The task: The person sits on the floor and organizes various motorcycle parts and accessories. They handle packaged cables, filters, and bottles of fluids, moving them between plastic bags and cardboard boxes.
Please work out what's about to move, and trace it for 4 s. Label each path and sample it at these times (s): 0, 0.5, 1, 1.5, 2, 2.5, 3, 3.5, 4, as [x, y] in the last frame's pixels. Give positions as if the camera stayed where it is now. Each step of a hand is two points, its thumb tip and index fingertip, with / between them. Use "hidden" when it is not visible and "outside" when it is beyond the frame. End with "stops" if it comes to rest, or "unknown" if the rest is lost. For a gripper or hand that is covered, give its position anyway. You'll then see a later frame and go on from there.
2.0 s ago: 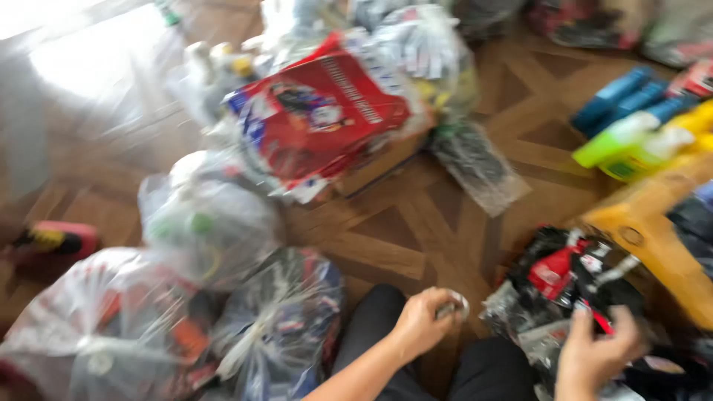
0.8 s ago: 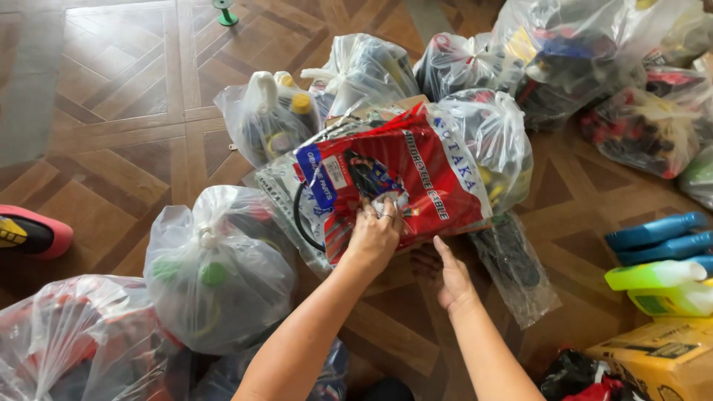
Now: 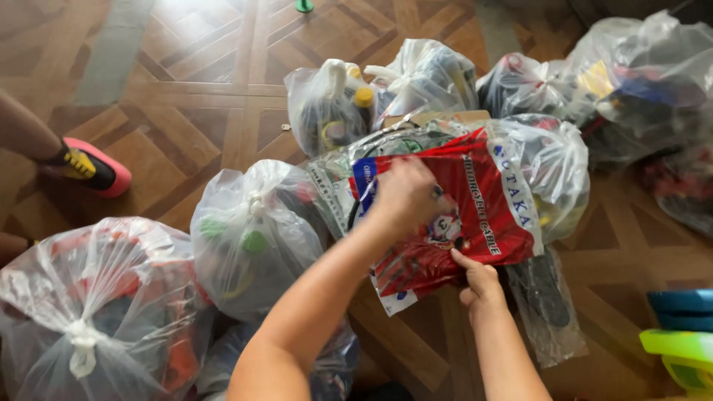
red Otaka cable packet: [448, 214] [448, 239] [478, 395] outside outside outside outside outside outside
small white wiping rag: hidden hidden hidden hidden [463, 395] hidden hidden hidden outside
left hand: [453, 206]/[417, 176] [411, 157]/[382, 152] [432, 374]/[419, 335] outside/[428, 392] outside outside outside outside/[454, 399] outside
right hand: [453, 252]/[451, 255] [465, 276]/[463, 263] outside outside outside outside outside outside outside

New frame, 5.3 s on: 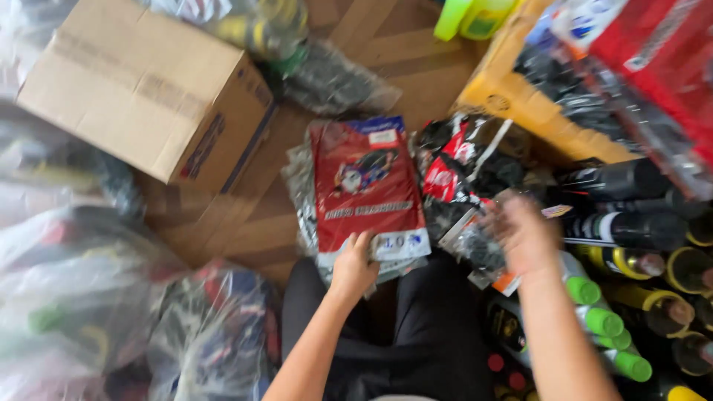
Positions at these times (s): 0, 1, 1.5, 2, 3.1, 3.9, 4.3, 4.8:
red Otaka cable packet: [368, 195] [355, 264] [387, 276] [387, 275] [398, 312] [372, 389] [415, 377] [407, 362]
small white wiping rag: hidden [399, 321] [350, 280] [347, 279] [344, 329] [449, 324] [438, 343] [424, 366]
left hand: [372, 262]/[373, 232] [406, 322]/[401, 306] [348, 263]/[328, 263] [345, 259]/[327, 257] [354, 319]/[356, 309] [450, 325]/[453, 299] [323, 285]/[312, 262] [366, 319]/[373, 283]
right hand: [513, 202]/[507, 197] [410, 279]/[401, 282] [429, 286]/[424, 275] [428, 287]/[424, 277] [467, 306]/[461, 291] [445, 354]/[437, 325] [452, 366]/[451, 316] [468, 341]/[461, 307]

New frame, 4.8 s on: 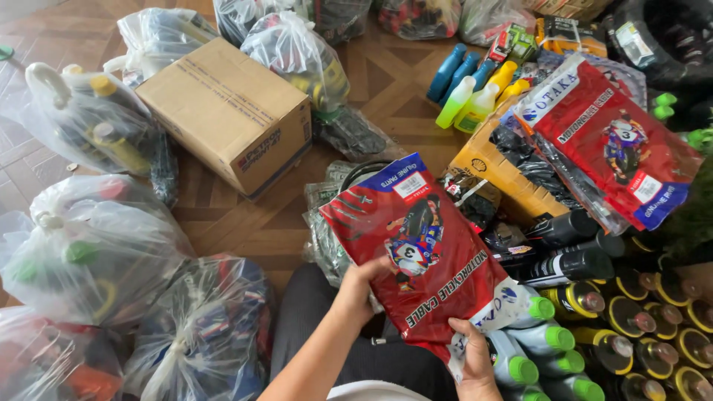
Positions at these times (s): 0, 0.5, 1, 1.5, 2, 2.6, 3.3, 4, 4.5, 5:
red Otaka cable packet: [423, 258] [438, 222] [555, 205] [637, 114] [571, 130] stops
clear green-lettered cable packet: hidden hidden [363, 242] [363, 242] [363, 242] [369, 243] [364, 275] [393, 254] [374, 284] [390, 294]
small white wiping rag: [427, 294] [415, 313] [441, 300] [464, 290] [400, 270] [377, 271] [409, 304] [393, 275] [380, 250] [327, 230]
left hand: [387, 260]/[392, 242] [428, 278]/[425, 250] [477, 311]/[484, 284] [472, 302]/[476, 285] [407, 279]/[403, 266] [377, 301]/[383, 278] [408, 321]/[410, 310] [414, 330]/[426, 316] [387, 265]/[378, 241] [330, 242]/[326, 222]
right hand: [455, 321]/[451, 299] [457, 322]/[438, 299] [510, 302]/[494, 292] [616, 177]/[607, 177] [424, 272]/[422, 267] [420, 271]/[430, 269] [424, 276]/[444, 271] [432, 305]/[419, 297] [412, 335]/[409, 307] [419, 340]/[408, 308]

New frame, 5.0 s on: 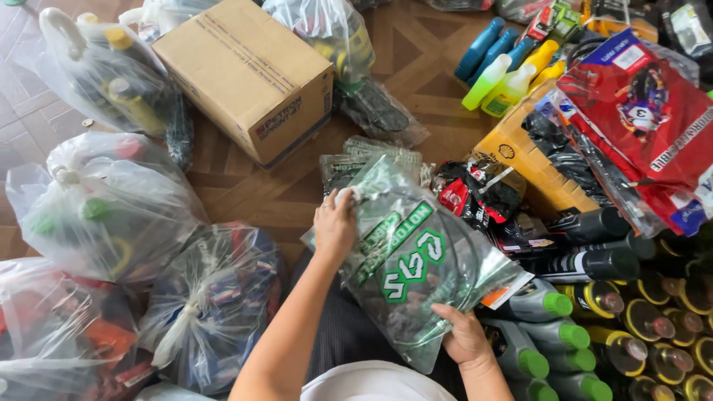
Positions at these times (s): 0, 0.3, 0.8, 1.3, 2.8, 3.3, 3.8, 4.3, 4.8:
clear green-lettered cable packet: [414, 262] [397, 261] [299, 208] [275, 209] [272, 215] [272, 215] [272, 215] [272, 215] hidden
clear green-lettered cable packet: [345, 169] [345, 169] [345, 169] [345, 169] [399, 257] [434, 272] [407, 258] [429, 255] [285, 208]
small white wiping rag: [352, 196] [324, 264] [295, 264] [296, 277] [412, 272] [415, 265] [393, 283] [367, 304] [321, 246]
left hand: [354, 209]/[352, 188] [341, 238]/[338, 229] [286, 238]/[283, 230] [272, 250]/[277, 250] [403, 289]/[406, 275] [412, 281]/[414, 263] [459, 272]/[474, 248] [376, 278]/[376, 287] [306, 222]/[316, 227]
right hand: [438, 308]/[428, 278] [441, 293]/[424, 278] [409, 258]/[403, 260] [394, 252]/[392, 256] [440, 297]/[443, 287] [461, 293]/[461, 286] [465, 307]/[466, 274] [489, 290]/[480, 284] [422, 254]/[409, 258]

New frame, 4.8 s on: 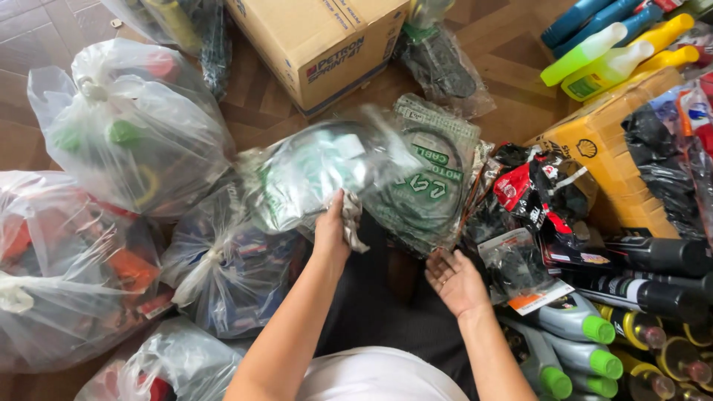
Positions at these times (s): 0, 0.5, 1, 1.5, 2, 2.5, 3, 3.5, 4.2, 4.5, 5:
clear green-lettered cable packet: [426, 180] [426, 180] [437, 170] [448, 226] [477, 254] [474, 235] [464, 248] [315, 174] [313, 154] stops
clear green-lettered cable packet: hidden hidden hidden [438, 164] [438, 164] [438, 164] [438, 164] [438, 164] [438, 164] [398, 64] [421, 106]
small white wiping rag: [352, 221] [359, 212] [359, 210] [457, 258] [432, 197] [509, 287] [382, 298] [352, 227] hidden hidden hidden
left hand: [341, 192]/[350, 199] [343, 189]/[366, 191] [356, 194]/[362, 195] [446, 270]/[458, 252] [417, 222]/[431, 188] [477, 301]/[506, 275] [419, 273]/[415, 273] [337, 193]/[350, 202] [398, 191]/[418, 203] [402, 170]/[416, 178] [448, 180]/[453, 180]
right hand: [457, 251]/[440, 252] [423, 234]/[413, 240] [464, 236]/[464, 241] [467, 251]/[458, 254] [506, 300]/[511, 275] [514, 282]/[508, 263] [515, 278]/[505, 264] [453, 250]/[441, 251] [425, 221]/[413, 226] [422, 217]/[415, 221] [480, 236]/[473, 229]

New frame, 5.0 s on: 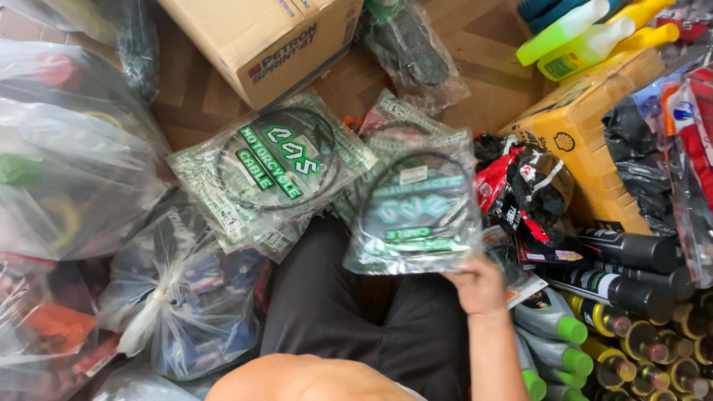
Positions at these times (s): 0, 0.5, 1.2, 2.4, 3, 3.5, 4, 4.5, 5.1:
clear green-lettered cable packet: [414, 206] outside outside outside outside [488, 368] [289, 229] [292, 179] [278, 179]
clear green-lettered cable packet: [390, 134] [390, 134] [390, 134] [390, 134] [390, 134] [390, 134] [390, 134] [390, 134] [458, 179]
small white wiping rag: hidden hidden [480, 349] [341, 307] [364, 347] [387, 389] [325, 287] [323, 250] [352, 251]
left hand: [446, 274]/[449, 261] [447, 280]/[450, 264] [473, 370]/[487, 336] [339, 300]/[349, 284] [383, 282]/[471, 265] [361, 324]/[418, 309] [315, 246]/[317, 240] [301, 209]/[326, 219] [370, 246]/[363, 237]
right hand: [466, 263]/[458, 255] [449, 278]/[453, 259] [508, 326]/[489, 307] [604, 361]/[595, 333] [563, 341]/[548, 326] [509, 312]/[497, 293] [435, 280]/[417, 279] [397, 251]/[380, 263] [401, 254]/[389, 256]

